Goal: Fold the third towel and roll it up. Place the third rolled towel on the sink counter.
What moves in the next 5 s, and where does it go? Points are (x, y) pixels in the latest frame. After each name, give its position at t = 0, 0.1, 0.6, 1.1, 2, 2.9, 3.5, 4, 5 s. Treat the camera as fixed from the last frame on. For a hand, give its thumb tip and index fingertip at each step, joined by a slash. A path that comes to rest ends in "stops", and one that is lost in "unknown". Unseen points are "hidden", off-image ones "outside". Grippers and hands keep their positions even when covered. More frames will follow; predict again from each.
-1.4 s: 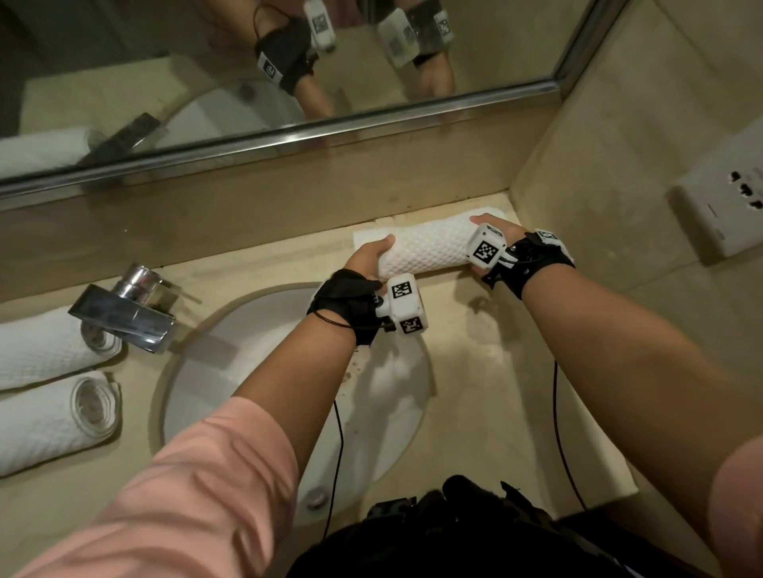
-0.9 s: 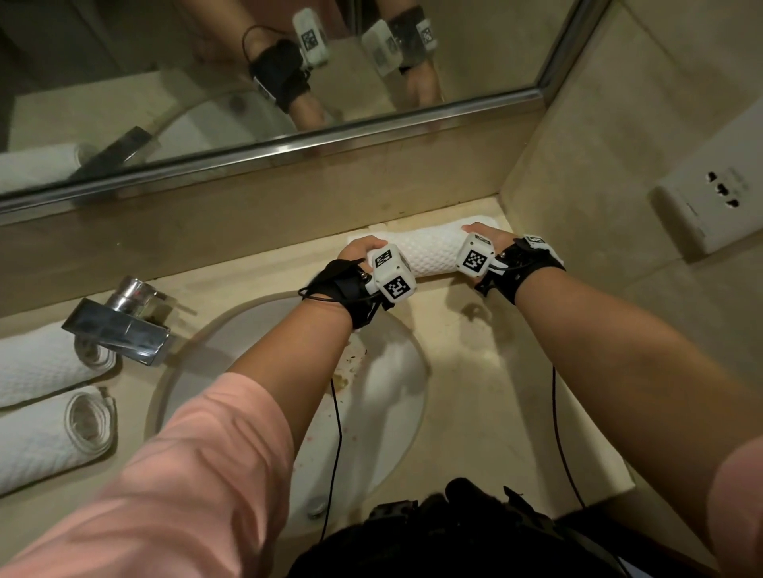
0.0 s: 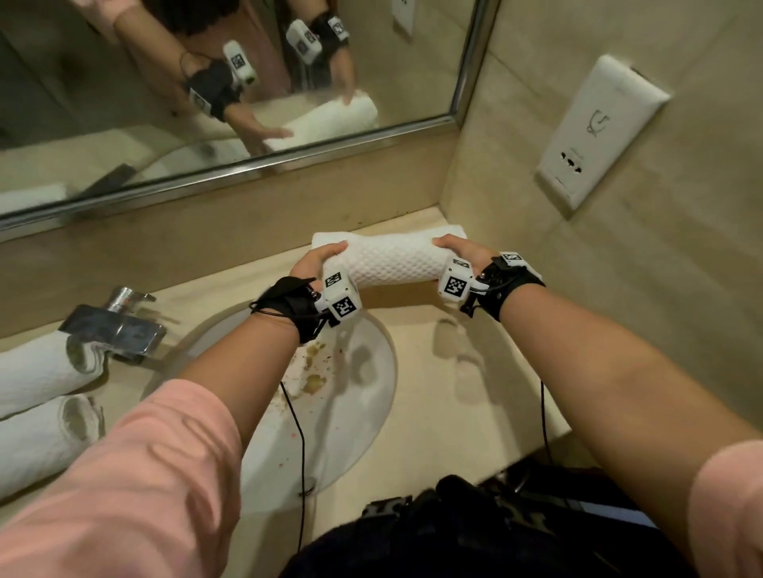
rolled white textured towel: (390, 257) (392, 261) (368, 328) (207, 534) outside outside outside outside hidden
left hand: (348, 246)/(363, 256) (346, 245)/(365, 258) (310, 320)/(335, 336) outside/(151, 547) outside outside outside outside unknown
right hand: (437, 243)/(436, 253) (442, 247)/(443, 256) (426, 306)/(424, 314) (280, 471)/(282, 485) (58, 563)/(134, 501) outside/(83, 541) outside/(75, 553) outside unknown

